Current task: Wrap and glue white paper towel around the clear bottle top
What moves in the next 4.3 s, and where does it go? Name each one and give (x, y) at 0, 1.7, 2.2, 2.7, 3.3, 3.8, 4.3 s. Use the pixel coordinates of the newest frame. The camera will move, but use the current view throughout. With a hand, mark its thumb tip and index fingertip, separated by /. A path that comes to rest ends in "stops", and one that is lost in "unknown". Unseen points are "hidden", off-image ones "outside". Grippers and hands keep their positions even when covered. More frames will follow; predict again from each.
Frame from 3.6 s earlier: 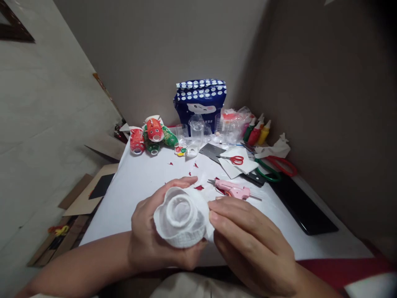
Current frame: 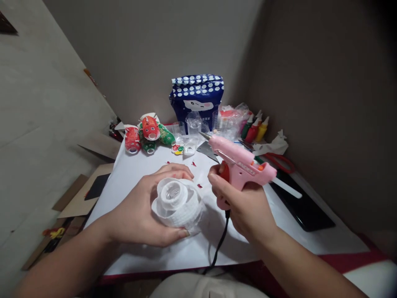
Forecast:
pink hot glue gun: (241, 163) (259, 208) (255, 207) (267, 235) (260, 217) (258, 211) (258, 211)
left hand: (188, 230)/(197, 183) (185, 232)/(196, 194) (183, 232)/(195, 192) (182, 234)/(192, 193) (182, 235)/(191, 194) (183, 234)/(191, 192) (185, 235)/(193, 191)
right hand: (209, 176)/(212, 175) (248, 217)/(233, 220) (244, 225)/(235, 221) (287, 293)/(242, 232) (262, 240)/(246, 228) (246, 230)/(243, 227) (247, 227)/(244, 227)

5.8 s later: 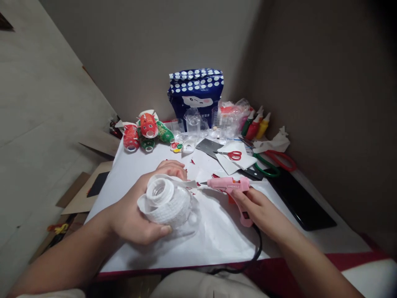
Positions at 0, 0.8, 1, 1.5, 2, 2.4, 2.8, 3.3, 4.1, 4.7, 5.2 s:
clear bottle wrapped in white paper towel: (166, 203) (165, 213) (165, 213) (169, 213) (172, 212) (170, 203) (172, 199) (173, 212) (183, 214) (167, 198) (166, 176)
pink hot glue gun: (233, 188) (226, 204) (226, 204) (226, 204) (226, 204) (226, 204) (226, 204) (226, 204) (226, 204) (226, 204) (225, 191)
left hand: (175, 239)/(189, 191) (171, 247)/(185, 198) (169, 248)/(186, 198) (174, 241)/(194, 203) (176, 238)/(195, 197) (180, 236)/(191, 191) (184, 224)/(193, 185) (185, 236)/(192, 192) (188, 251)/(188, 166) (189, 238)/(182, 184) (181, 191)/(168, 159)
right hand: (231, 187)/(234, 203) (202, 198)/(197, 202) (204, 203)/(198, 208) (209, 213)/(196, 216) (212, 217)/(201, 221) (207, 221)/(192, 214) (216, 230)/(215, 188) (190, 267)/(200, 195) (183, 244)/(191, 186) (217, 195)/(219, 196) (234, 204)/(239, 212)

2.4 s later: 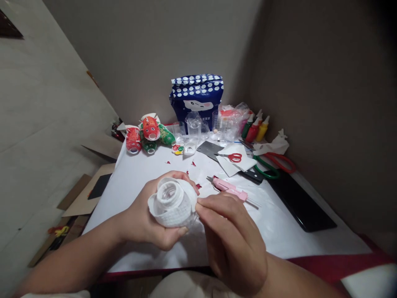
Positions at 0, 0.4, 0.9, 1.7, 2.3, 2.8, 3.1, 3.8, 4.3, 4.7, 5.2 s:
clear bottle wrapped in white paper towel: (174, 203) (175, 199) (177, 211) (186, 213) (171, 198) (169, 177) (169, 177) (175, 189) (175, 194) (174, 197) (176, 192)
pink hot glue gun: (231, 189) (231, 189) (231, 189) (231, 189) (231, 189) (227, 192) (238, 182) (235, 181) (222, 184) (220, 186) (215, 190)
left hand: (183, 234)/(194, 192) (187, 223)/(195, 186) (188, 235)/(195, 192) (190, 249)/(190, 167) (191, 237)/(184, 185) (183, 192)/(171, 161) (182, 190)/(172, 164) (175, 197)/(185, 172) (175, 204)/(187, 179) (174, 208)/(186, 185) (176, 200)/(185, 180)
right hand: (209, 220)/(195, 212) (218, 229)/(216, 189) (193, 264)/(202, 195) (186, 241)/(194, 186) (218, 196)/(220, 197) (235, 205)/(240, 213) (236, 197)/(235, 200) (237, 209)/(231, 188) (227, 209)/(216, 194) (227, 209)/(217, 201) (228, 215)/(213, 199)

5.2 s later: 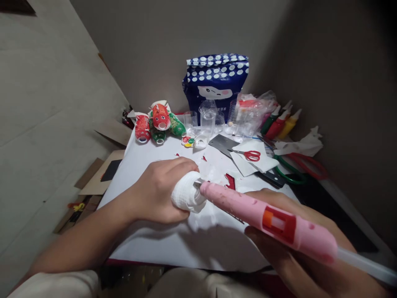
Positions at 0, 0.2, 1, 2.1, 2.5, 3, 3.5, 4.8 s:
clear bottle wrapped in white paper towel: (187, 191) (187, 188) (185, 182) (183, 181) (181, 181) (180, 181) (179, 183) (181, 191)
pink hot glue gun: (265, 219) (261, 226) (247, 247) (248, 253) (257, 249) (264, 249) hidden (285, 228)
left hand: (187, 200)/(199, 179) (187, 196)/(198, 176) (188, 190)/(196, 171) (185, 189)/(194, 167) (181, 191)/(192, 167) (180, 190)/(191, 166) (179, 194)/(192, 168) (184, 202)/(199, 174)

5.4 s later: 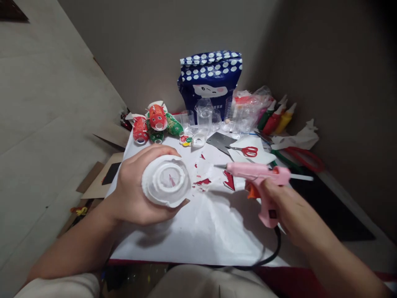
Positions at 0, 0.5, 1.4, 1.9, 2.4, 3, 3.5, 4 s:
clear bottle wrapped in white paper towel: (166, 180) (177, 187) (197, 213) (195, 213) (195, 204) (204, 206) (208, 212) (206, 214)
pink hot glue gun: (261, 180) (251, 195) stops
left hand: (183, 197)/(183, 160) (197, 209)/(190, 166) (220, 250)/(211, 191) (213, 253)/(211, 191) (207, 220)/(201, 178) (207, 239)/(195, 161) (214, 255)/(222, 198) (213, 246)/(221, 208)
right hand: (263, 183)/(259, 208) (239, 216)/(245, 186) (183, 251)/(186, 172) (182, 244)/(184, 177) (183, 237)/(202, 171) (206, 241)/(201, 178) (205, 243)/(199, 186) (203, 236)/(198, 190)

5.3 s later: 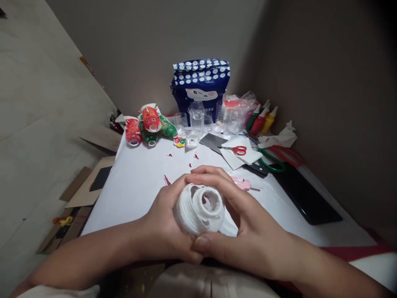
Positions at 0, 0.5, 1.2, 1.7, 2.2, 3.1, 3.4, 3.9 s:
clear bottle wrapped in white paper towel: (201, 210) (201, 213) (201, 217) (202, 219) (202, 219) (203, 229) (204, 232) (204, 233)
left hand: (210, 252)/(211, 184) (210, 252)/(212, 187) (212, 259)/(211, 195) (213, 237)/(203, 210) (213, 234)/(205, 203) (234, 276)/(214, 197) (230, 274)/(217, 200) (229, 283)/(216, 207)
right hand: (194, 244)/(189, 183) (194, 244)/(191, 188) (194, 231)/(187, 193) (185, 251)/(191, 197) (188, 237)/(190, 198) (197, 280)/(192, 201) (197, 284)/(196, 208) (199, 286)/(194, 214)

